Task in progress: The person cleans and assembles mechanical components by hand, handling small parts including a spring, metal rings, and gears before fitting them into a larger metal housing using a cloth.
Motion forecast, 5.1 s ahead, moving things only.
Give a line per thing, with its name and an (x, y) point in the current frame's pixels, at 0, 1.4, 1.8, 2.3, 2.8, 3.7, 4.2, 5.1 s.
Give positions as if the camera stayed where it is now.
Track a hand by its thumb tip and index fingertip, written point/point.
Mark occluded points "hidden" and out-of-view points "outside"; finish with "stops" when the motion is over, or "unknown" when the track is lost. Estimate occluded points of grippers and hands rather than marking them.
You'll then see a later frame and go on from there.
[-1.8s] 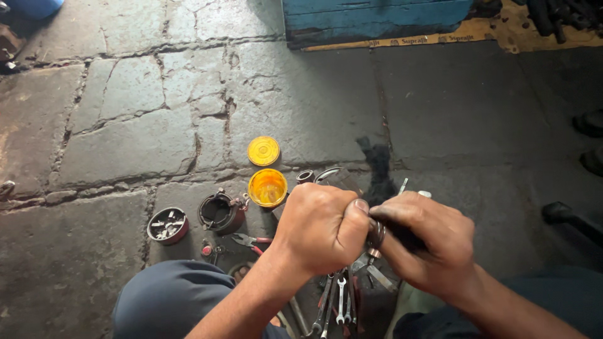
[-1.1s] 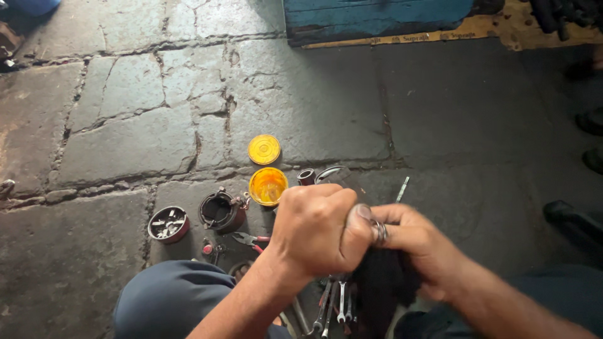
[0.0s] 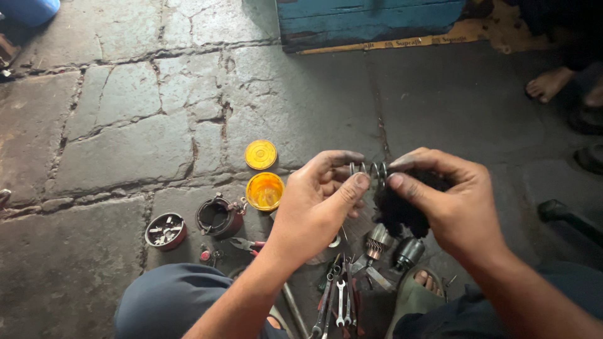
metal coil spring: (368, 172) (365, 178) (362, 178) (361, 176) (362, 179) (371, 176) (374, 175) (382, 179)
black cleaning rag: (403, 205) (398, 211) (390, 214) (389, 211) (395, 212) (397, 205) (400, 206) (414, 208)
left hand: (364, 181)/(363, 160) (361, 184)/(370, 175) (353, 178)/(371, 172) (347, 175)/(371, 172) (344, 178)/(370, 181) (352, 177)/(353, 172) (370, 192)/(363, 170) (368, 196)/(361, 185)
right hand: (394, 182)/(393, 170) (389, 190)/(386, 175) (384, 178)/(380, 170) (383, 180)/(381, 168) (390, 184)/(385, 171) (393, 179)/(404, 164) (395, 181)/(404, 162) (396, 188)/(428, 174)

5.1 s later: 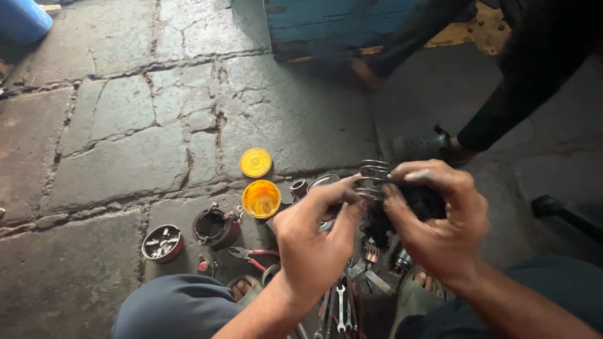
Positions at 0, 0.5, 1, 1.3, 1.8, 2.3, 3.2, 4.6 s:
metal coil spring: (373, 180) (390, 185) (370, 181) (366, 179) (362, 180) (368, 175) (347, 185) (355, 191)
black cleaning rag: (405, 207) (427, 215) (408, 222) (396, 219) (383, 226) (404, 209) (390, 219) (382, 224)
left hand: (360, 197)/(352, 187) (380, 213)/(379, 189) (376, 203)/(377, 184) (366, 200)/(370, 180) (369, 203)/(367, 191) (372, 205)/(373, 190) (351, 177)/(359, 200) (356, 194)/(355, 195)
right hand: (388, 188)/(417, 174) (398, 194)/(431, 186) (390, 199)/(404, 187) (385, 192)/(395, 182) (376, 198)/(387, 176) (384, 190)/(391, 178) (369, 201)/(377, 181) (376, 201)/(377, 187)

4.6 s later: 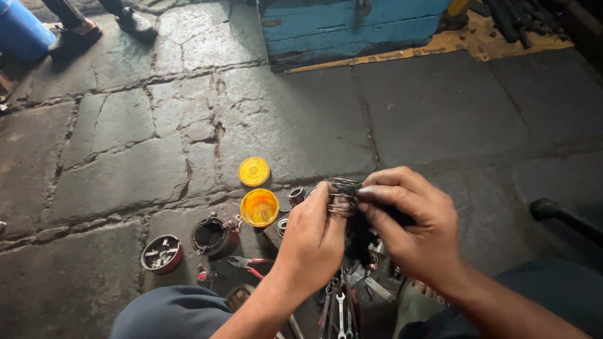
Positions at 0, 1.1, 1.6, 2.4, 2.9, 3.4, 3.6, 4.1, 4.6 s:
metal coil spring: (343, 197) (345, 209) (355, 203) (340, 188) (342, 193) (340, 196) (336, 199) (338, 188) (335, 191)
black cleaning rag: (369, 228) (381, 242) (382, 246) (376, 231) (371, 235) (370, 238) (366, 239) stops
left hand: (344, 200)/(344, 201) (334, 212)/(339, 208) (355, 205)/(360, 221) (340, 189)/(347, 197) (346, 194)/(346, 193) (333, 192)/(328, 181) (334, 197)/(335, 200) (329, 188)/(321, 192) (331, 191)/(331, 195)
right hand: (364, 206)/(363, 192) (359, 221)/(353, 221) (368, 209)/(353, 211) (359, 196)/(359, 179) (352, 205)/(348, 196) (359, 207)/(363, 211) (356, 209)/(363, 215) (355, 199)/(354, 211) (353, 201)/(355, 213)

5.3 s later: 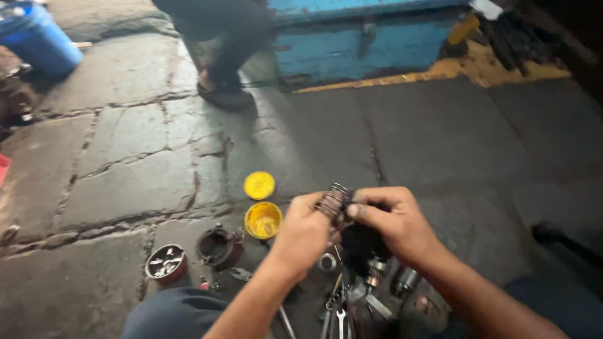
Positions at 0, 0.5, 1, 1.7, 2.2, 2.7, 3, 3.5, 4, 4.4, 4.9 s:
metal coil spring: (334, 201) (340, 192) (340, 197) (348, 201) (344, 200) (355, 183) (348, 158) (354, 119) (334, 127) (327, 125) (333, 129)
black cleaning rag: (364, 245) (359, 246) (367, 239) (373, 243) (370, 245) (373, 232) (370, 207) (375, 176) (363, 183) (362, 180) (363, 190)
left hand: (340, 193)/(349, 211) (328, 200)/(322, 200) (336, 194)/(331, 200) (347, 198)/(336, 201) (348, 198)/(355, 212) (339, 188)/(337, 188) (341, 158)/(335, 161) (344, 121)/(336, 123) (337, 115)/(342, 147) (329, 116)/(331, 142) (326, 126)/(314, 133)
right hand: (353, 210)/(351, 221) (353, 207)/(356, 221) (360, 209)/(364, 221) (365, 215)/(375, 226) (364, 214)/(369, 227) (366, 193)/(365, 203) (356, 159)/(367, 181) (363, 128)/(357, 137) (352, 134)/(350, 150) (342, 134)/(339, 145) (347, 138)/(348, 151)

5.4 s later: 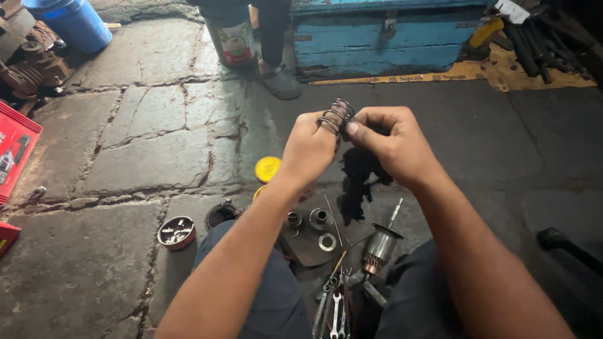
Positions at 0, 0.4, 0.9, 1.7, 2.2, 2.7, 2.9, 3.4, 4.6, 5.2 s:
metal coil spring: (336, 117) (338, 114) (356, 135) (348, 123) (348, 125) (357, 142) (348, 127) (342, 126) (338, 121) (355, 141)
black cleaning rag: (361, 171) (362, 171) (375, 188) (379, 184) (378, 181) (381, 187) (381, 181) (375, 180) (368, 178) (374, 180)
left hand: (342, 108)/(339, 138) (335, 113)/(327, 119) (344, 139)/(337, 141) (351, 118)/(347, 132) (344, 123)/(339, 130) (345, 141)/(339, 144) (345, 122)/(343, 131) (343, 120)/(340, 133) (337, 117)/(333, 128) (340, 138)/(337, 142)
right hand: (350, 128)/(353, 141) (354, 124)/(354, 137) (358, 140)/(360, 154) (366, 133)/(363, 144) (364, 132)/(363, 145) (363, 140)/(361, 152) (365, 132)/(363, 143) (355, 138)/(358, 148) (350, 132)/(351, 141) (357, 136)/(359, 147)

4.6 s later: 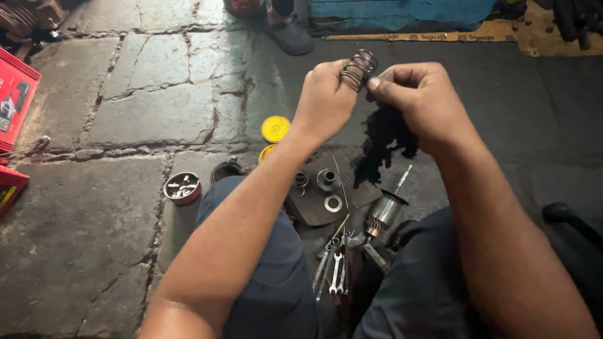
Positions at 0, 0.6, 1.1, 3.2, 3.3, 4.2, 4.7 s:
metal coil spring: (359, 70) (375, 94) (371, 77) (381, 66) (384, 62) (411, 28) (420, 25)
black cleaning rag: (386, 137) (394, 139) (384, 132) (386, 124) (397, 112) (401, 104) (411, 109)
left hand: (358, 65)/(352, 79) (358, 92)/(354, 95) (366, 80)/(368, 86) unknown
right hand: (372, 83)/(372, 94) (379, 88)/(380, 101) (390, 78)/(388, 92) (390, 61)/(392, 80) (420, 46)/(417, 63) (427, 35)/(417, 47) (439, 32)/(428, 46)

